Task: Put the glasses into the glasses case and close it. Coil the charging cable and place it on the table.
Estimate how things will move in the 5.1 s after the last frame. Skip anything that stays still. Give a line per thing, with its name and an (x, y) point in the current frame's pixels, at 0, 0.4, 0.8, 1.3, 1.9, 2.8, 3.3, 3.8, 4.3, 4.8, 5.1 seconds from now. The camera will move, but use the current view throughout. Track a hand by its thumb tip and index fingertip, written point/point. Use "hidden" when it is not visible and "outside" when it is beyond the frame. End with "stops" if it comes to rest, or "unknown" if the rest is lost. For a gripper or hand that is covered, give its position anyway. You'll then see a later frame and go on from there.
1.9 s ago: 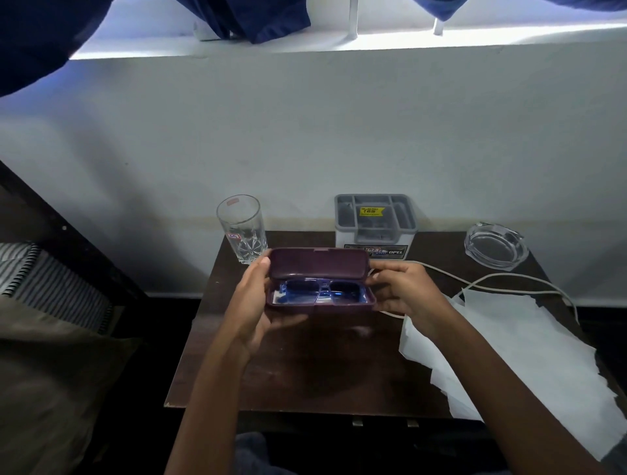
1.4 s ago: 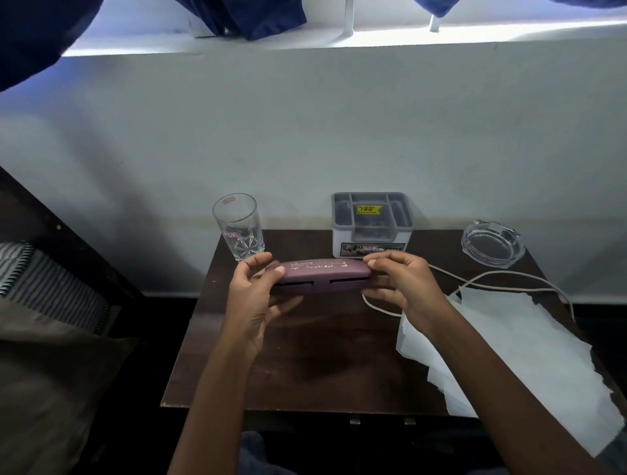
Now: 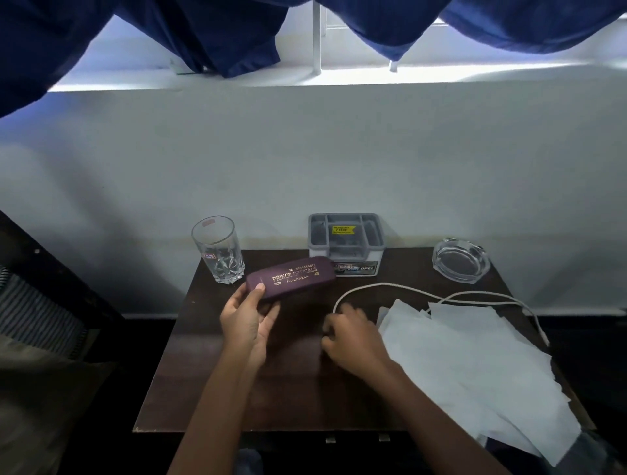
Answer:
purple glasses case: (290, 277) (345, 288) (355, 284) (352, 283) (342, 286) stops
white charging cable: (443, 298) (467, 303) (470, 302) (465, 302) (476, 297) (507, 210) outside hidden hidden hidden hidden
left hand: (266, 286)/(257, 277) (319, 288)/(314, 283) (329, 282)/(321, 277) (334, 294)/(335, 270) (323, 292)/(326, 272) (335, 319)/(358, 305) (398, 292)/(430, 280) unknown
right hand: (326, 332)/(326, 327) (325, 345)/(326, 337) (326, 351)/(327, 341) (338, 338)/(332, 329) (357, 288)/(358, 287) (513, 217)/(532, 218) unknown

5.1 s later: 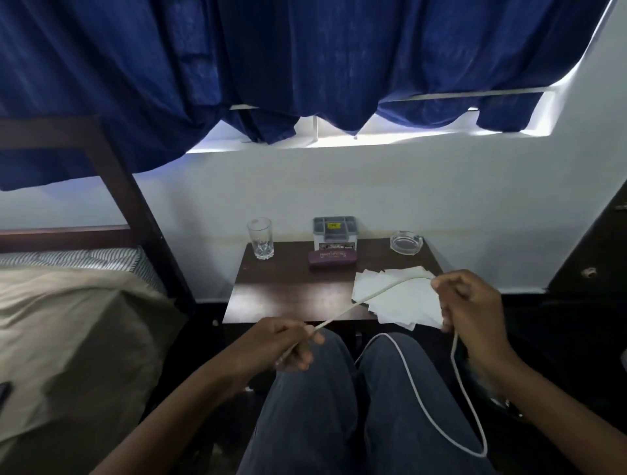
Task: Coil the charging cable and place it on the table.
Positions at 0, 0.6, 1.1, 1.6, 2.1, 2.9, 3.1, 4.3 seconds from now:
white charging cable: (453, 343) (313, 382) (344, 372) (314, 321) (281, 354) (333, 371) (312, 336) (349, 382)
left hand: (313, 323)/(327, 342) (276, 301)/(287, 290) (352, 372)/(370, 379) (283, 300)/(280, 300) (260, 290)/(271, 284) (331, 337)/(340, 360) (299, 309)/(316, 313) (349, 357)/(359, 384)
right hand: (436, 281)/(434, 289) (328, 405)/(308, 394) (350, 342)/(349, 350) (357, 372)/(364, 369) (329, 422)/(331, 423) (362, 342)/(364, 342) (362, 354)/(367, 351) (350, 370)/(376, 350)

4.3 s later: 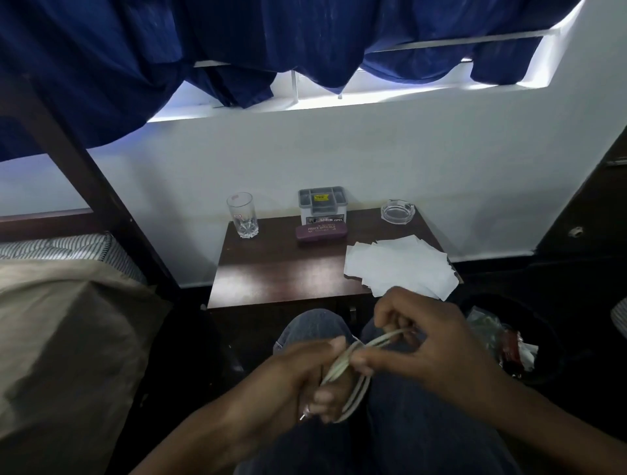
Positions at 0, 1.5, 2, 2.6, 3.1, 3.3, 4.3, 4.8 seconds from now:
white charging cable: (351, 372) (316, 343) (344, 370) (348, 365) (350, 364) (354, 357) (340, 355) (334, 343)
left hand: (349, 343)/(362, 372) (315, 311)/(332, 328) (338, 332)/(338, 357) (335, 324)/(367, 348) (328, 324)/(353, 356) (327, 322)/(351, 358) (316, 322)/(335, 355) (319, 321)/(328, 354)
right hand: (352, 361)/(380, 332) (332, 376)/(320, 400) (358, 340)/(350, 320) (355, 336)/(334, 320) (358, 337)/(339, 314) (361, 336)/(344, 313) (343, 375)/(355, 368) (347, 372)/(338, 359)

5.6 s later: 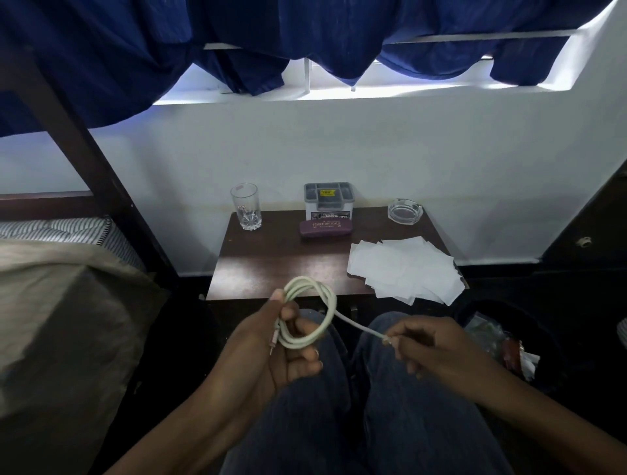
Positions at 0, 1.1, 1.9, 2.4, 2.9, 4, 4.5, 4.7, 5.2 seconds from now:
white charging cable: (308, 312) (312, 319) (352, 348) (336, 339) (350, 347) (350, 348) (351, 315) (362, 278) (375, 222)
left hand: (286, 287)/(297, 319) (292, 296)/(315, 312) (337, 315)/(367, 328) (318, 313)/(330, 338) (340, 327)/(375, 334) (334, 335)/(323, 286) (326, 291)/(332, 280) (340, 254)/(351, 256) (355, 221)/(364, 217)
right hand: (389, 341)/(383, 350) (360, 384)/(359, 364) (352, 360)/(356, 367) (350, 378)/(359, 368) (345, 377)/(334, 367) (371, 345)/(367, 350) (370, 313)/(366, 311) (374, 277)/(374, 276) (383, 223)/(382, 220)

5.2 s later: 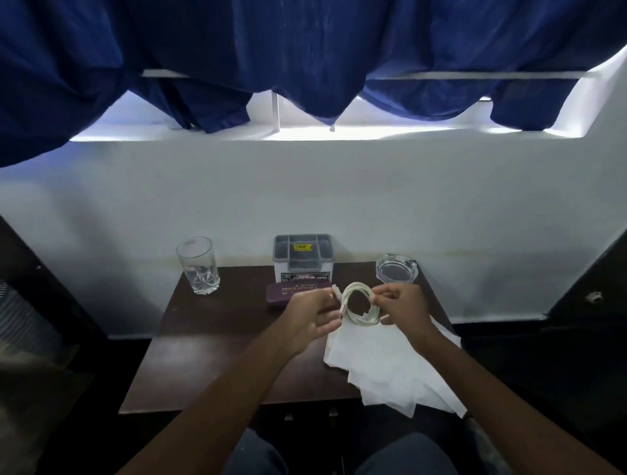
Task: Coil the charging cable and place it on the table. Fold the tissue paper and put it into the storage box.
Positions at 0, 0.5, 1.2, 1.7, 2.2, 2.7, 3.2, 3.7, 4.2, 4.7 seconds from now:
white charging cable: (360, 304) (355, 287) (351, 294) (356, 290) stops
white tissue sheet: hidden hidden hidden hidden (361, 338) (343, 305) (327, 302) (329, 313) (319, 303) (326, 303)
white tissue sheet: hidden hidden hidden hidden hidden hidden (402, 331) (403, 335) (387, 295) (346, 294)
left hand: (333, 301)/(345, 295) (300, 288)/(305, 273) (299, 304)/(303, 285) (323, 323)/(327, 308) (327, 311)/(333, 305) (312, 274)/(341, 287) (322, 289)/(333, 291) (325, 297)/(330, 299) (315, 289)/(322, 293) (317, 280)/(341, 281)
right hand: (370, 299)/(369, 295) (366, 280)/(362, 282) (367, 293)/(370, 301) (397, 300)/(391, 299) (358, 324)/(350, 320) (343, 291)/(350, 286) (391, 289)/(391, 285) (383, 307)/(375, 302) (375, 279)/(374, 279) (354, 273)/(359, 266)

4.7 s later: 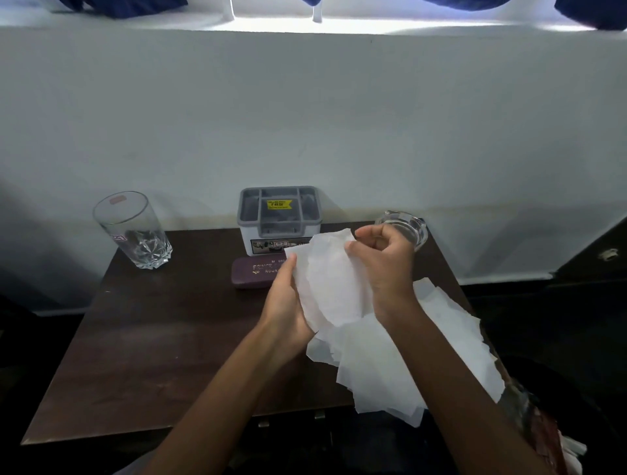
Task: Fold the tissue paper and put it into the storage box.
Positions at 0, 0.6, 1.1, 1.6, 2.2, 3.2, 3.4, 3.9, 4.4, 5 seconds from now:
white tissue sheet: (309, 284) (321, 289) (313, 290) (314, 288) (308, 276) (310, 285) (318, 289) (320, 289) (323, 287) (323, 303)
white tissue sheet: (338, 277) (334, 286) (321, 289) (321, 287) hidden hidden hidden hidden hidden hidden
white tissue sheet: hidden hidden (433, 320) (411, 256) (331, 270) (316, 275) (325, 281) (326, 283) (328, 283) hidden
white tissue sheet: hidden hidden hidden hidden hidden (439, 326) (439, 326) (439, 302) (405, 253) (367, 311)
left hand: (296, 253)/(330, 253) (322, 271)/(334, 272) (310, 271)/(313, 271) (310, 269)/(314, 269) (312, 264)/(334, 263) (301, 262)/(313, 260) (308, 267)/(326, 265) (309, 269)/(320, 267) (312, 269)/(324, 268) (344, 272)/(367, 283)
right hand: (349, 243)/(357, 234) (372, 248)/(370, 242) (416, 280)/(408, 286) (412, 235)/(411, 230) (346, 252)/(353, 244) (410, 266)/(406, 269) (441, 280)/(430, 285) (438, 256)/(438, 255) (407, 226)/(401, 213) (340, 264)/(331, 245)

